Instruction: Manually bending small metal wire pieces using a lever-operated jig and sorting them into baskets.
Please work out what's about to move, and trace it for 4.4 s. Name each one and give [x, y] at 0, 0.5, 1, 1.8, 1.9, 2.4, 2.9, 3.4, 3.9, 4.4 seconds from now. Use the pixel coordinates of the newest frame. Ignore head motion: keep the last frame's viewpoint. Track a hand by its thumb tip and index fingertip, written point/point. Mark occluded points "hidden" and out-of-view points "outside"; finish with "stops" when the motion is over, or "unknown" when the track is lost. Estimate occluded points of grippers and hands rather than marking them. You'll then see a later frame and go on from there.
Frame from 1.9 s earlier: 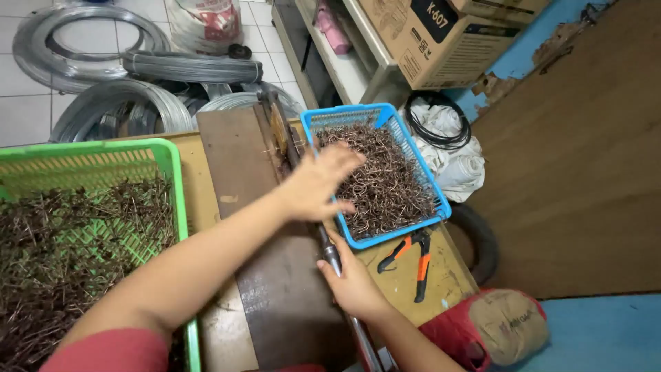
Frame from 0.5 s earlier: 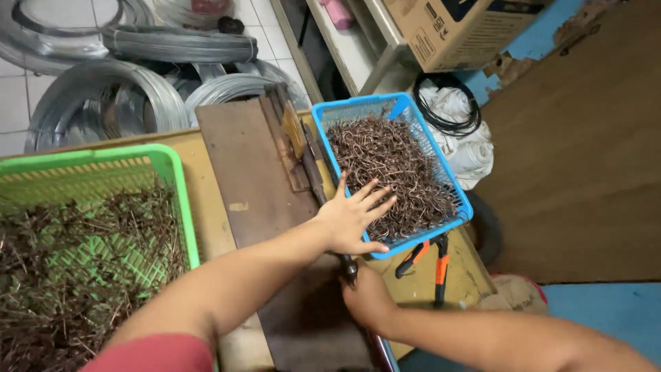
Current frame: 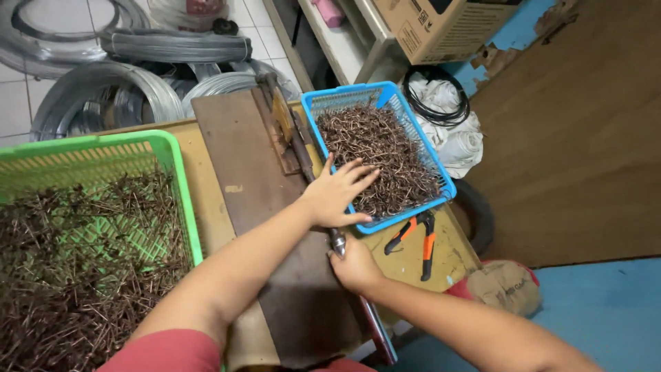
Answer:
metal jig lever: [337, 241] [338, 242] [350, 224] [339, 240] stops
small bunch of copper wire pieces: hidden [269, 133] [276, 143] [239, 185] [238, 186] hidden hidden hidden hidden hidden
small bunch of copper wire pieces: hidden hidden hidden hidden hidden hidden hidden hidden [159, 264] [146, 235]
left hand: [374, 221]/[379, 173] [271, 133]/[259, 127] [268, 144]/[269, 140] [229, 181]/[231, 186] [224, 179]/[223, 185] [319, 136]/[309, 113] [177, 230]/[150, 210] [174, 264]/[162, 246] [158, 267]/[155, 266] [143, 237]/[132, 240]
right hand: [327, 247]/[334, 243] [325, 255]/[337, 221] [341, 243]/[356, 195] [331, 248]/[339, 206] [330, 248]/[337, 209] [334, 245]/[340, 210] stops

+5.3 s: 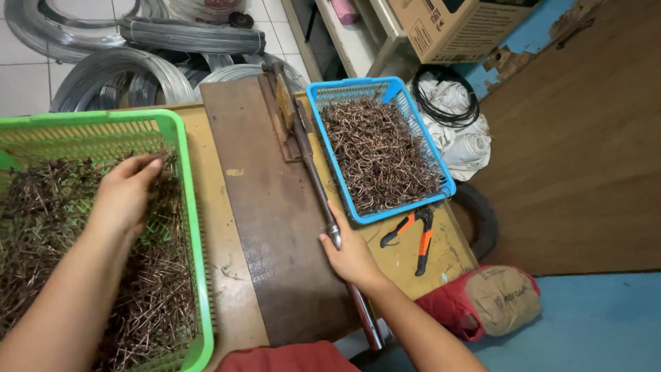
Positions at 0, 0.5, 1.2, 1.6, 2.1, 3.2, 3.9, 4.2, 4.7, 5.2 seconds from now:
metal jig lever: [333, 230] [336, 228] [346, 215] [346, 209] [344, 210] [356, 192] [337, 216] [334, 225] stops
small bunch of copper wire pieces: [167, 162] [246, 139] [270, 130] [274, 127] [276, 124] [277, 129] [280, 123] [279, 124] [279, 126] hidden
left hand: [157, 164]/[160, 156] [235, 145]/[235, 141] [259, 131]/[260, 128] [267, 130]/[268, 126] [268, 125]/[268, 119] [272, 127]/[267, 133] [279, 129]/[274, 115] [276, 130]/[270, 114] [273, 126]/[275, 127] [277, 120]/[264, 100]
right hand: [324, 236]/[329, 201] [326, 242]/[330, 197] [336, 234]/[334, 191] [338, 229]/[337, 182] [334, 231]/[334, 185] [349, 211]/[352, 167] [322, 233]/[333, 191] [324, 237]/[331, 204] [323, 237]/[331, 202] [319, 244]/[334, 213]

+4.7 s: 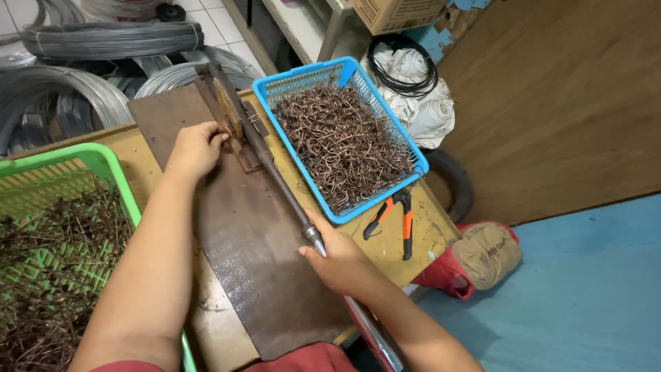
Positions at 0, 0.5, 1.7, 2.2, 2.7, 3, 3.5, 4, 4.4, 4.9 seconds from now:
small bunch of copper wire pieces: [230, 134] hidden [229, 130] [229, 130] [231, 137] [232, 140] [232, 136] [239, 144] [232, 171] [161, 196]
left hand: [225, 134]/[228, 135] [227, 129]/[206, 109] [345, 213]/[351, 164] [348, 217]/[352, 162] [270, 148]/[259, 137] [230, 146]/[226, 139] [227, 138]/[227, 130] [232, 143]/[233, 142] [213, 167]/[214, 165] [145, 199]/[142, 203]
right hand: [302, 253]/[304, 210] [300, 258]/[310, 219] [301, 248]/[302, 232] [305, 246]/[307, 234] [304, 245]/[315, 234] [305, 252]/[315, 214] [302, 254]/[312, 218] [310, 248]/[317, 197] [309, 252]/[317, 201] [306, 248]/[314, 212]

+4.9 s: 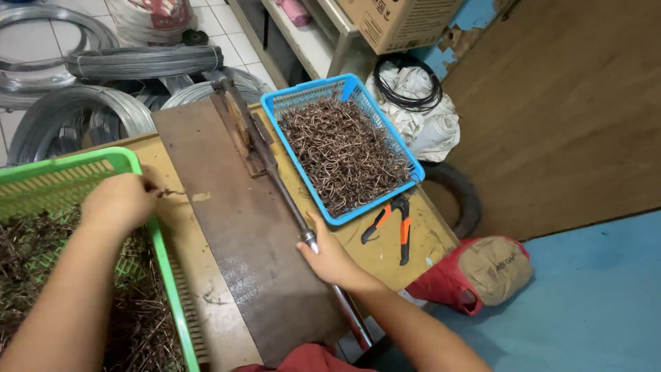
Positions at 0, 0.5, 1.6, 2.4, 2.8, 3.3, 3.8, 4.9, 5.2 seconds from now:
small bunch of copper wire pieces: hidden hidden hidden [97, 278] [83, 257] [73, 246] [84, 250] [66, 245] [81, 234]
left hand: [157, 194]/[154, 199] [194, 130]/[180, 117] [108, 299]/[130, 262] [102, 278]/[105, 278] [85, 255]/[83, 252] [83, 245]/[74, 225] [84, 248]/[64, 233] [68, 241]/[63, 239] [78, 233]/[74, 226]

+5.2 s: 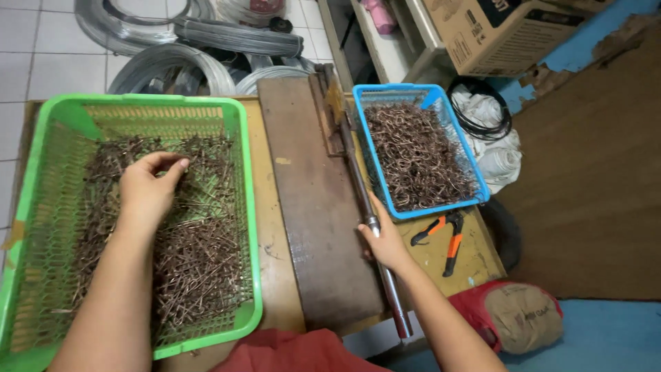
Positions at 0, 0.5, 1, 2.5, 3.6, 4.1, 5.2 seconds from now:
metal jig lever: [372, 222] [390, 179] [394, 180] [370, 212] [365, 222] [364, 222] [383, 202]
small bunch of copper wire pieces: [188, 163] [296, 124] [313, 121] [333, 113] [333, 113] hidden [323, 121]
left hand: [183, 162]/[181, 156] [288, 116]/[280, 118] [310, 116]/[304, 120] [406, 196]/[417, 162] [403, 207]/[416, 167] [402, 199]/[411, 155] [311, 124]/[310, 121]
right hand: [359, 226]/[368, 189] [380, 190]/[385, 158] [384, 196]/[388, 162] [352, 223]/[361, 215] [351, 227]/[360, 232] [351, 227]/[361, 231] [366, 211]/[383, 181]

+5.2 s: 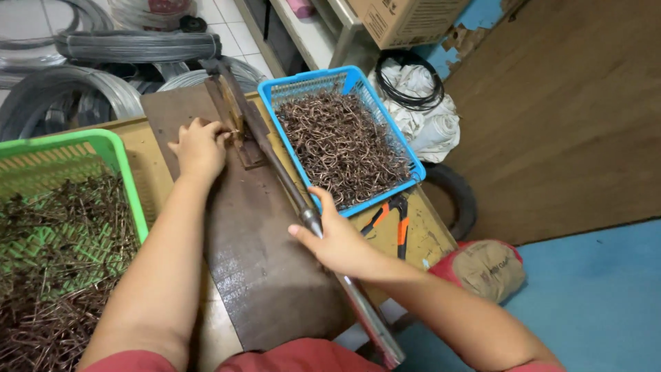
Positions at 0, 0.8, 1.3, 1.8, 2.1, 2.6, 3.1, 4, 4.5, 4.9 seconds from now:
metal jig lever: [310, 217] [309, 235] [312, 230] stops
small bunch of copper wire pieces: [231, 133] [201, 188] hidden hidden hidden hidden hidden hidden hidden hidden
small bunch of copper wire pieces: hidden hidden hidden hidden hidden hidden hidden [82, 210] [75, 210] [85, 193]
left hand: [225, 136]/[225, 133] [174, 190]/[176, 192] [345, 123]/[319, 114] [87, 190]/[36, 184] [135, 221]/[56, 206] [128, 256]/[102, 244] [78, 237]/[87, 233] [62, 217]/[56, 213] [49, 185]/[74, 179] [80, 193]/[82, 183]
right hand: [291, 234]/[307, 192] [299, 240]/[309, 209] [303, 235]/[313, 205] [303, 236]/[309, 207] [302, 237]/[309, 207] [302, 236]/[310, 207] [303, 234]/[312, 205] [301, 236]/[308, 208] [301, 236]/[308, 208] [302, 236]/[308, 199]

